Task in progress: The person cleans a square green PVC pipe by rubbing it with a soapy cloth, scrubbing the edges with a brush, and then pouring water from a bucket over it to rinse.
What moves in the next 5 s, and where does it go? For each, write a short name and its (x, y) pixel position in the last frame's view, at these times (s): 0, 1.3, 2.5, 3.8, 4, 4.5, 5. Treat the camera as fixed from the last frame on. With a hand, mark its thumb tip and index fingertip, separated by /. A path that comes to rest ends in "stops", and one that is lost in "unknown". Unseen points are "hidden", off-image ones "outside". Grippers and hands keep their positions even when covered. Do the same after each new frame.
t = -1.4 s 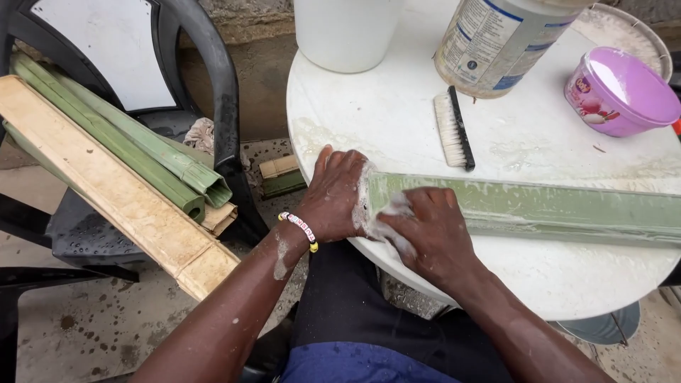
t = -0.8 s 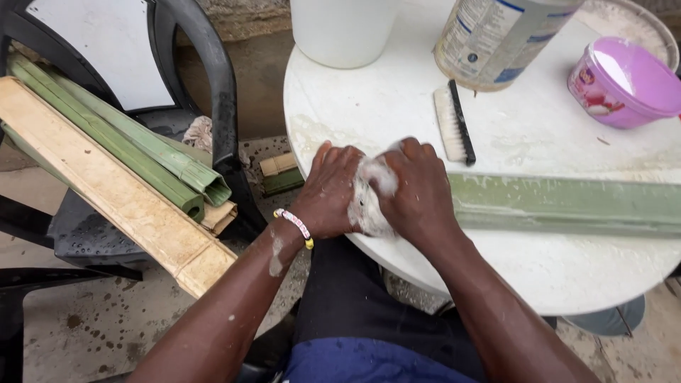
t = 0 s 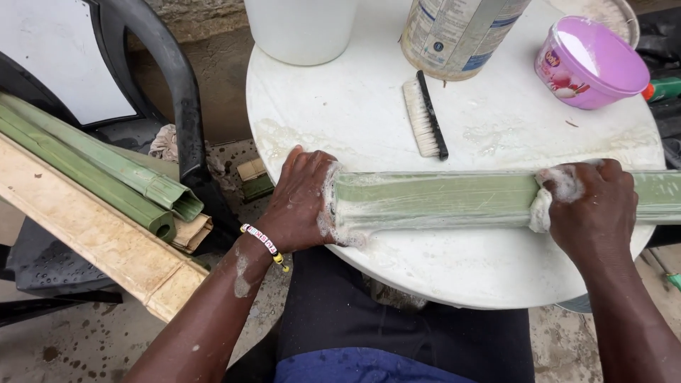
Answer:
square green PVC pipe: (516, 199) (469, 200) (495, 194) (483, 194) (501, 188) (529, 192) (498, 182)
soapy white cloth: (550, 200) (539, 197) (388, 179) (299, 186) (297, 184) (624, 180) (561, 180)
left hand: (357, 240)/(342, 175) (293, 229)/(304, 164) (307, 226)/(310, 155) (318, 227)/(304, 152) (317, 224)/(304, 152) (318, 223)/(317, 153) (303, 199)/(295, 146)
right hand: (560, 189)/(553, 171) (545, 181)/(546, 175) (387, 156)/(393, 159) (301, 165)/(307, 158) (298, 165)/(305, 155) (633, 174)/(636, 161) (571, 162)/(579, 159)

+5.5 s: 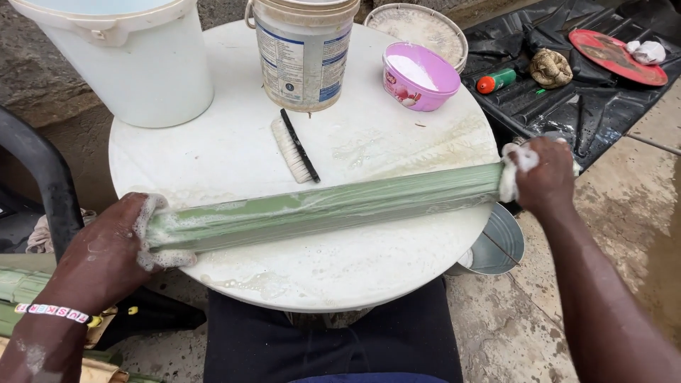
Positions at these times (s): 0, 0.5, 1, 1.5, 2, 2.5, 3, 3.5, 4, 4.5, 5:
square green PVC pipe: (362, 202) (380, 203) (317, 213) (340, 213) (337, 198) (346, 199) (304, 205) (324, 205) (377, 202) (329, 194) (279, 204)
soapy white cloth: (515, 170) (220, 214) (343, 209) (202, 233) (138, 233) (167, 227) (327, 199) (350, 196) (187, 239) (482, 174) (321, 192)
left hand: (190, 262)/(166, 212) (193, 249)/(160, 210) (200, 248)/(177, 212) (206, 243)/(189, 207) (205, 234)/(189, 198) (206, 238)/(194, 210) (210, 247)/(191, 202) (202, 245)/(186, 210) (191, 255)/(179, 221) (156, 231)/(141, 193) (293, 221)/(287, 179)
right hand: (517, 151)/(523, 162) (205, 193)/(233, 196) (336, 200)/(343, 188) (191, 233)/(181, 203) (115, 219)/(135, 211) (163, 208)/(173, 199) (328, 193)/(325, 177) (345, 179)/(355, 174) (186, 231)/(199, 219) (478, 164)/(493, 146) (323, 184)/(329, 176)

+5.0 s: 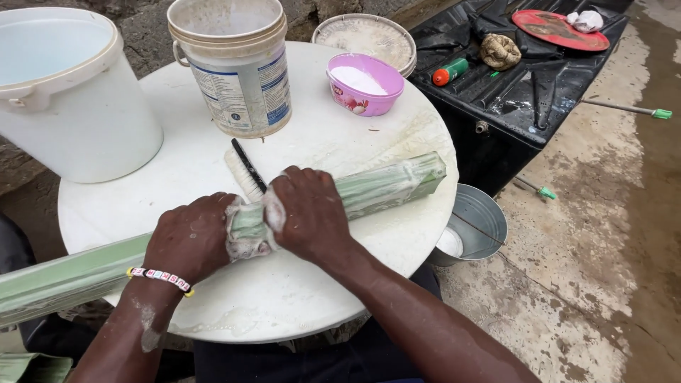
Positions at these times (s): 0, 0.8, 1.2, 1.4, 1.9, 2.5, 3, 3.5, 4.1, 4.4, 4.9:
square green PVC pipe: (234, 232) (255, 224) (254, 225) (255, 222) (251, 222) (246, 222) (252, 220) (230, 224) (143, 248) (258, 210) (253, 220)
soapy white cloth: (271, 213) (440, 174) (384, 188) (405, 174) (399, 169) (324, 194) (381, 174) (256, 204) (253, 215) (407, 166) (366, 179)
left hand: (250, 247)/(238, 205) (255, 254)/(223, 227) (257, 249)/(224, 225) (258, 245)/(228, 222) (252, 244)/(223, 225) (255, 248)/(225, 225) (261, 245)/(230, 222) (240, 241)/(234, 209) (251, 226)/(255, 192) (261, 229)/(259, 192) (252, 234)/(252, 194)
right hand: (271, 205)/(278, 195) (446, 165)/(446, 160) (373, 169)/(387, 167) (396, 156)/(413, 161) (386, 153)/(400, 148) (310, 183)/(325, 178) (378, 146)/(387, 153) (257, 193)/(263, 182) (247, 204)/(261, 201) (397, 150)/(414, 153) (358, 162)/(371, 161)

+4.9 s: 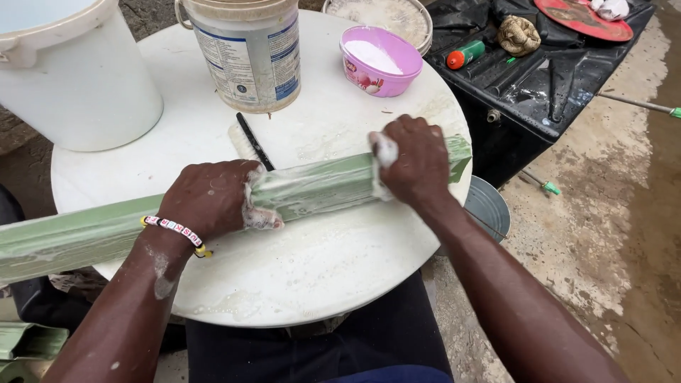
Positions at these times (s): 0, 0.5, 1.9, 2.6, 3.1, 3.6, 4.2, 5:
square green PVC pipe: (261, 198) (280, 226) (262, 219) (263, 217) (264, 213) (251, 224) (264, 214) (265, 218)
soapy white cloth: (381, 162) (295, 211) (359, 177) (415, 146) (389, 154) (408, 155) (295, 210) (342, 217)
left hand: (260, 213)/(260, 170) (296, 246)/(276, 207) (280, 251)/(254, 195) (278, 247)/(256, 196) (274, 245)/(259, 193) (200, 291)/(153, 225) (190, 271)/(170, 224) (242, 244)/(230, 205)
right hand: (374, 143)/(387, 143) (289, 196)/(302, 191) (358, 165)/(342, 142) (402, 127)/(401, 120) (388, 142)/(395, 127) (405, 146)/(407, 120) (285, 191)/(300, 185) (334, 207)/(339, 195)

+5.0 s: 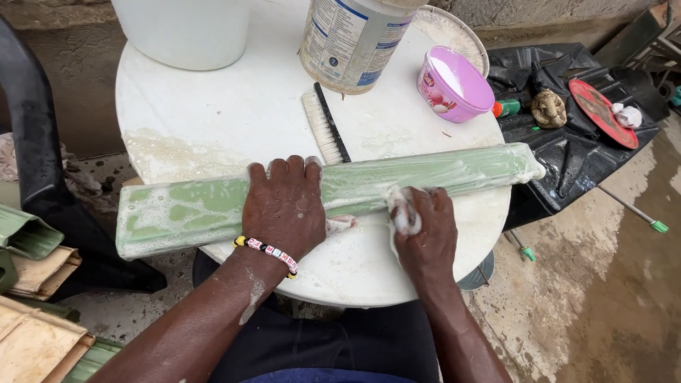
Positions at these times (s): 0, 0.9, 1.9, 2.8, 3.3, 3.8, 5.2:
soapy white cloth: (402, 213) (392, 218) (478, 187) (386, 171) (449, 160) (499, 165) (496, 163)
left hand: (313, 206)/(309, 164) (314, 203)/(312, 165) (313, 206)/(307, 167) (348, 216)/(306, 169) (322, 202)/(308, 169) (310, 205)/(310, 173) (345, 226)/(306, 170)
right hand: (399, 201)/(406, 192) (389, 193)/(403, 193) (482, 174)/(492, 171) (382, 150)/(392, 156) (441, 144)/(452, 134) (507, 161)/(504, 142) (507, 153)/(503, 139)

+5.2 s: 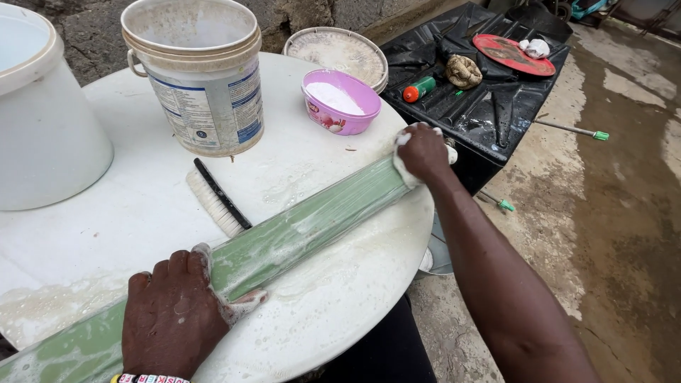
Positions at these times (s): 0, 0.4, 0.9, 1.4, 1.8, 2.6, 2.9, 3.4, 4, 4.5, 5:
square green PVC pipe: (250, 259) (250, 256) (219, 286) (215, 281) (215, 280) (223, 274) (222, 281) (242, 271) (270, 247) (265, 257) (224, 257)
soapy white cloth: (403, 157) (377, 174) (405, 213) (367, 184) (257, 245) (406, 170) (241, 257) (425, 163) (419, 181) (12, 366) (273, 238)
left hand: (258, 295)/(200, 254) (257, 296)/(205, 261) (196, 347)/(151, 280) (213, 334)/(170, 277) (218, 315)/(179, 259) (227, 316)/(191, 262) (232, 312)/(193, 268) (223, 309)/(189, 262) outside outside outside/(10, 332)
right hand: (406, 146)/(401, 133) (372, 161)/(368, 150) (403, 200)/(405, 180) (357, 169)/(369, 166) (253, 225)/(266, 216) (409, 171)/(405, 152) (237, 232)/(257, 238) (425, 161)/(421, 142) (412, 167)/(412, 172) outside/(24, 327) (267, 234)/(263, 213)

